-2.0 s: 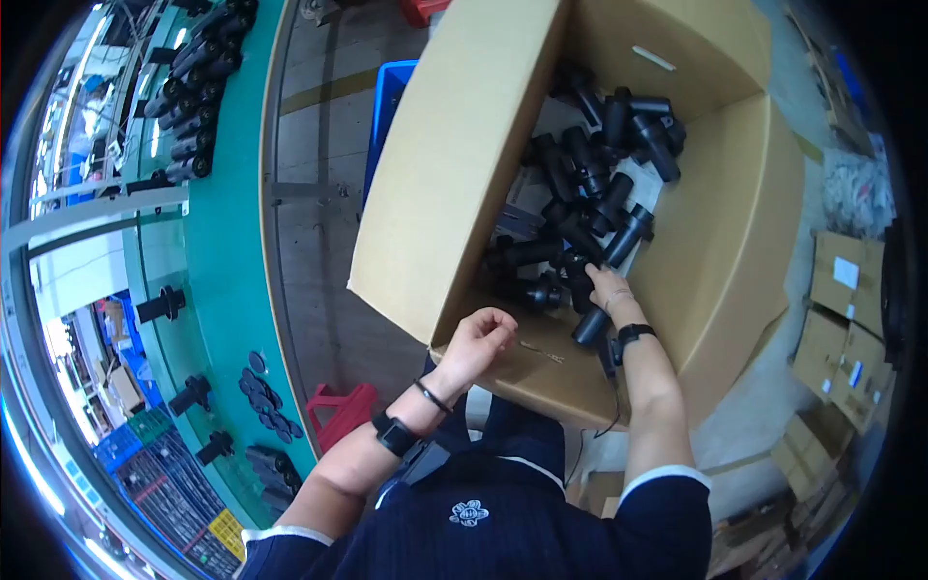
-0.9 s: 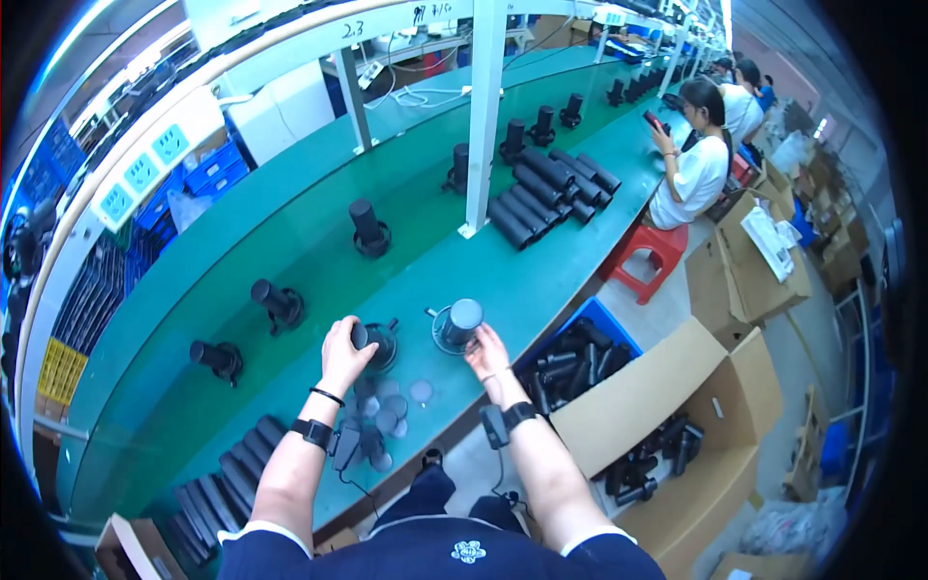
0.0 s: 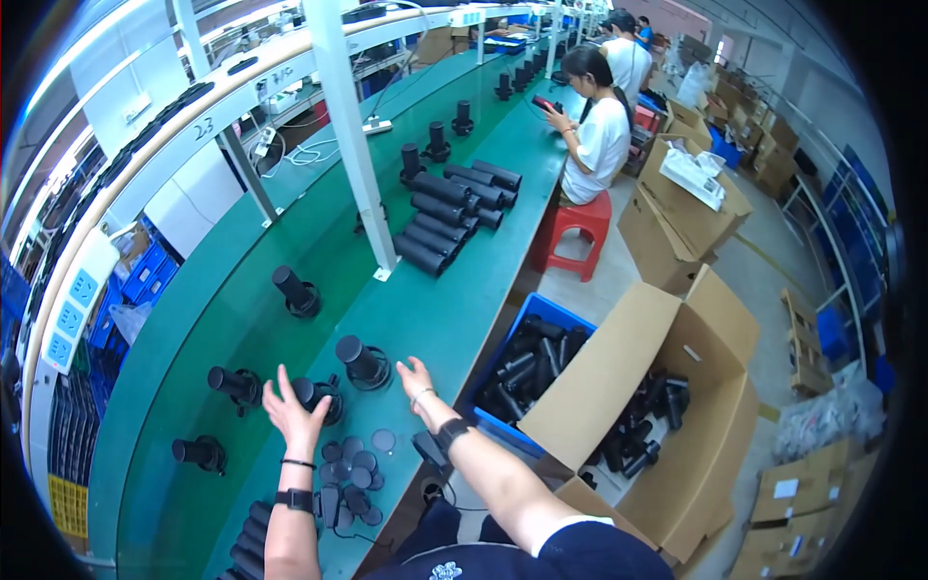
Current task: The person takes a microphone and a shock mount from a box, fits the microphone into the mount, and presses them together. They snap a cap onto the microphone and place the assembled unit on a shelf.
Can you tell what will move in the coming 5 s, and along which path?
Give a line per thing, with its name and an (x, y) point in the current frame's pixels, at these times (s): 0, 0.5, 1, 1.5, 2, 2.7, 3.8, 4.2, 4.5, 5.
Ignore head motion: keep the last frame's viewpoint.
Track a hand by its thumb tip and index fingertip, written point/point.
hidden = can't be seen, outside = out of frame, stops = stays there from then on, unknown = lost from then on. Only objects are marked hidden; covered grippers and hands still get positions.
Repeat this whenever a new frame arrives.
black microphone with shock mount: hidden hidden hidden hidden (599, 485) (441, 518) (262, 511) (243, 511) (242, 507) (258, 501)
black microphone with shock mount: hidden hidden hidden hidden (614, 452) (458, 575) (385, 308) (349, 337) stops
left hand: (316, 408)/(275, 376) (511, 455)/(511, 448) (563, 488)/(563, 481) (547, 487)/(544, 480) (547, 482)/(543, 480) (439, 514)/(443, 491) (246, 504)/(257, 498) (238, 505)/(233, 498) stops
right hand: (394, 366)/(403, 360) (648, 450)/(645, 449) (574, 482)/(578, 468) (550, 466)/(567, 460) (611, 464)/(610, 465) (482, 540)/(471, 524) (433, 306)/(427, 310) (443, 292)/(446, 284) (320, 472)/(305, 457) (304, 507)/(283, 476)

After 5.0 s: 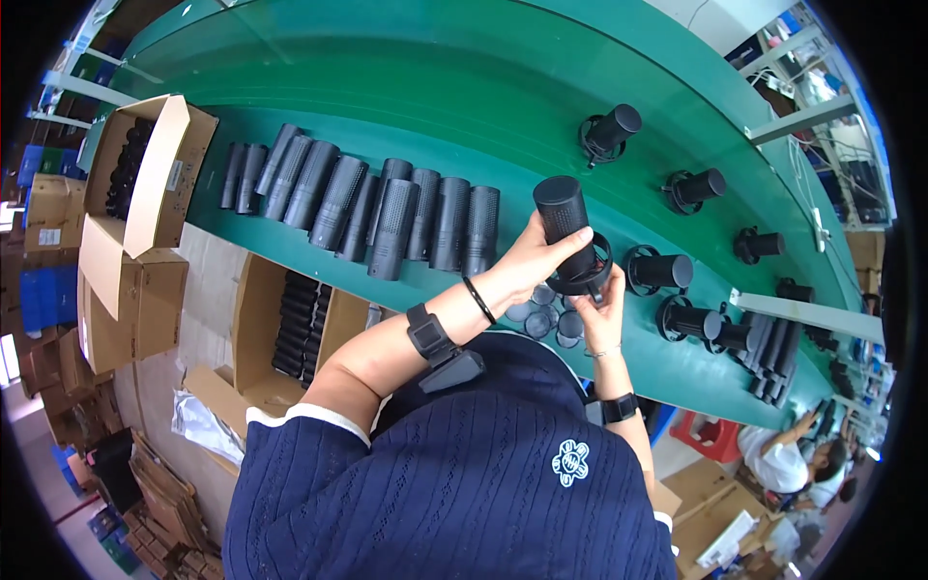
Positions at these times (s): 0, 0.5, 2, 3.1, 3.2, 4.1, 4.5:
black microphone with shock mount: (571, 236) (587, 240) (582, 259) (577, 255) (577, 255) (579, 238) (578, 236)
left hand: (590, 235)/(573, 211) (590, 253)/(581, 209) (567, 218)/(561, 233) (587, 229)/(573, 247) (586, 228)/(574, 247) (568, 221)/(569, 239) (562, 216)/(559, 230)
right hand: (572, 296)/(602, 262) (613, 277)/(585, 254) (579, 277)/(596, 250) (582, 289)/(569, 265) (582, 289)/(568, 266) (592, 245)/(594, 232) (607, 251)/(601, 239)

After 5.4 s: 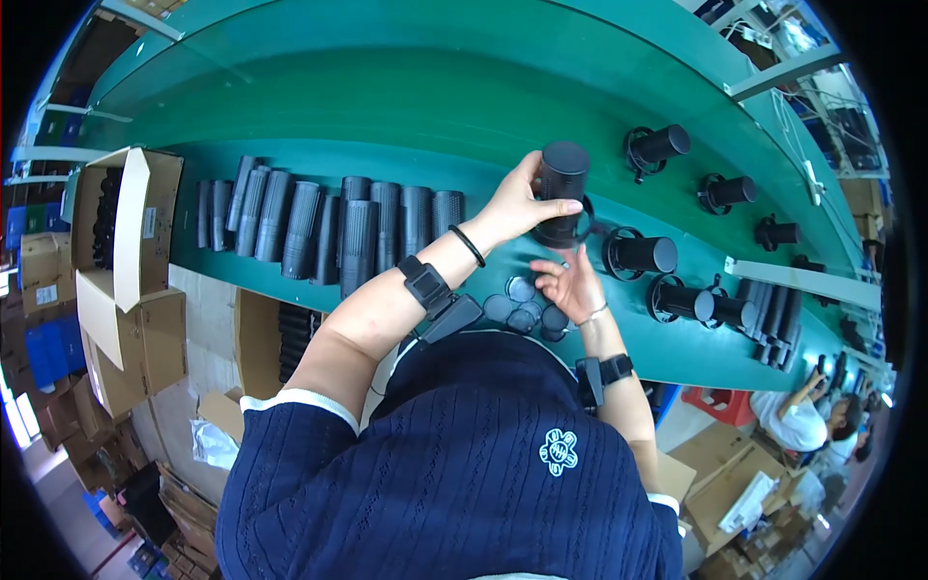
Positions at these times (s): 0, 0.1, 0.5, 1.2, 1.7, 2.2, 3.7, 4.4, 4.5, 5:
black microphone with shock mount: (639, 254) (639, 254) (639, 254) (546, 228) (536, 232) (537, 239) (523, 239) (513, 240) (515, 243) (520, 244)
black microphone with shock mount: (561, 196) (550, 158) (518, 100) (525, 121) stops
left hand: (577, 207)/(562, 160) (565, 180)/(544, 135) (523, 120)/(485, 85) (562, 248)/(558, 202) (533, 248)/(548, 201) (516, 212)/(507, 230) (518, 226)/(518, 245) (500, 230)/(498, 232) (507, 215)/(504, 219) (530, 194)/(531, 216)
right hand: (581, 244)/(548, 246) (581, 264)/(554, 267) (649, 269)/(679, 252) (601, 249)/(611, 229) (550, 292)/(573, 248) (548, 270)/(569, 244) (530, 275)/(534, 239) (531, 280)/(539, 241) (531, 278)/(536, 239) (535, 276)/(517, 242)

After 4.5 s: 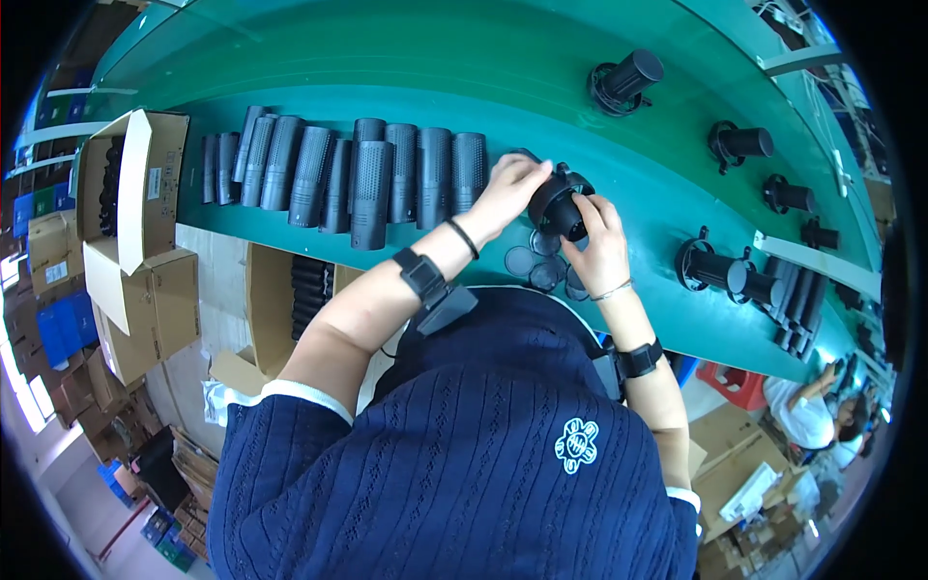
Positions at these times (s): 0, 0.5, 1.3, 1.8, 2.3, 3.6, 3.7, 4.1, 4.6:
black microphone with shock mount: (554, 199) (559, 200) (556, 192) (562, 183) (563, 182) (561, 185) (566, 195) stops
left hand: (549, 168)/(543, 171) (574, 148)/(573, 171) (573, 135)/(572, 156) (554, 164)/(552, 187) (549, 165)/(549, 180) (536, 157)/(552, 181) (538, 166)/(540, 187) (572, 164)/(572, 176) (577, 161)/(571, 175)
right hand: (570, 239)/(580, 197) (574, 237)/(559, 198) (571, 223)/(545, 195) (572, 219)/(580, 177) (571, 217)/(586, 179) (573, 225)/(592, 185) (580, 231)/(595, 192) (582, 235)/(585, 192) (580, 235)/(558, 213)

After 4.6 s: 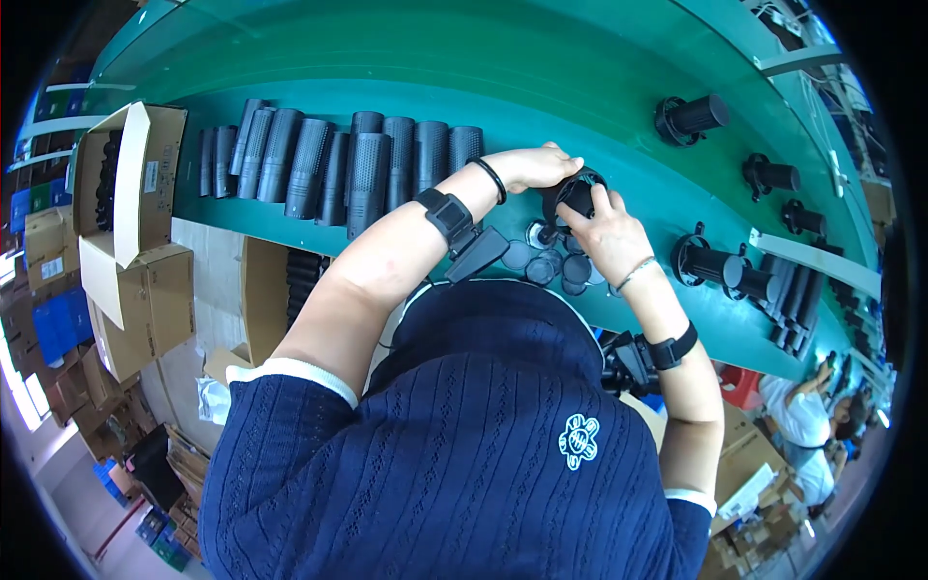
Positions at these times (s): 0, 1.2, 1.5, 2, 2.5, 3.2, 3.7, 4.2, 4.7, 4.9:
black microphone with shock mount: (573, 196) (574, 198) (566, 201) (559, 198) (560, 184) (580, 165) (609, 168) (624, 83) (633, 74) (633, 74)
black microphone with shock mount: (708, 264) (708, 264) (708, 264) (708, 264) (708, 264) (708, 264) (708, 264) (708, 264) (697, 252) (647, 232)
left hand: (581, 159)/(574, 173) (581, 166)/(560, 188) (575, 173)/(540, 199) (558, 165)/(545, 188) (546, 159)/(567, 173) (583, 172)/(578, 144) (601, 200)/(600, 140) (602, 112)/(586, 62) (607, 128)/(601, 96) (636, 234)/(644, 197)
right hand: (584, 231)/(563, 209) (581, 234)/(566, 207) (573, 238)/(586, 194) (571, 233)/(576, 188) (573, 236)/(597, 192) (585, 229)/(613, 190) (597, 209)/(632, 180) (701, 242)/(711, 233) (718, 267)/(738, 243) (693, 248)/(702, 196)

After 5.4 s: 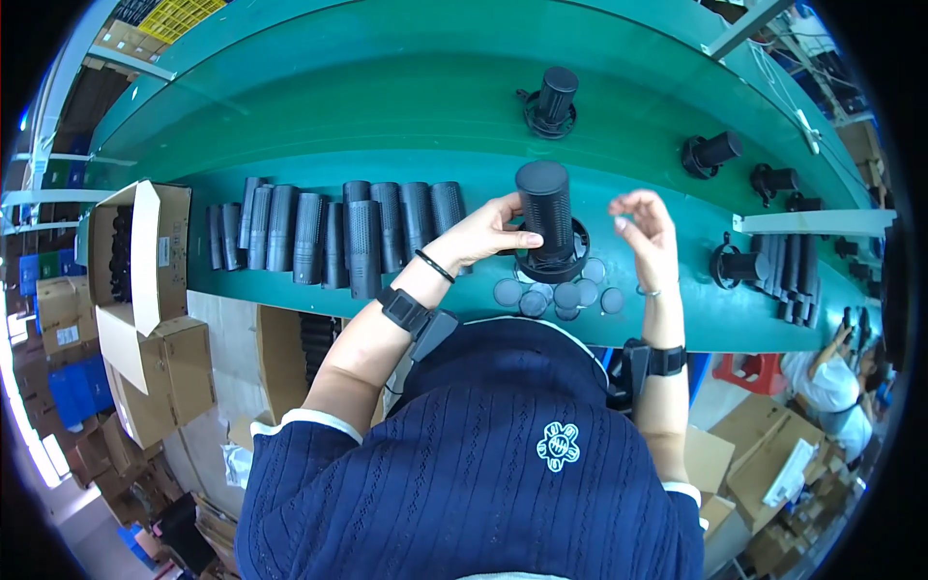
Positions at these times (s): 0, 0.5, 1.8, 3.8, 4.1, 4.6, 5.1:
left hand: (543, 244)/(553, 206) (524, 200)/(524, 197) (540, 198)/(541, 214) (530, 202)/(528, 209) (549, 192)/(544, 213) (545, 190)/(536, 212) (534, 195)/(527, 216)
right hand: (609, 233)/(617, 203) (566, 261)/(586, 224) (536, 251)/(549, 216) (547, 257)/(547, 218) (549, 246)/(543, 210) (546, 257)/(533, 219) (545, 254)/(544, 209)

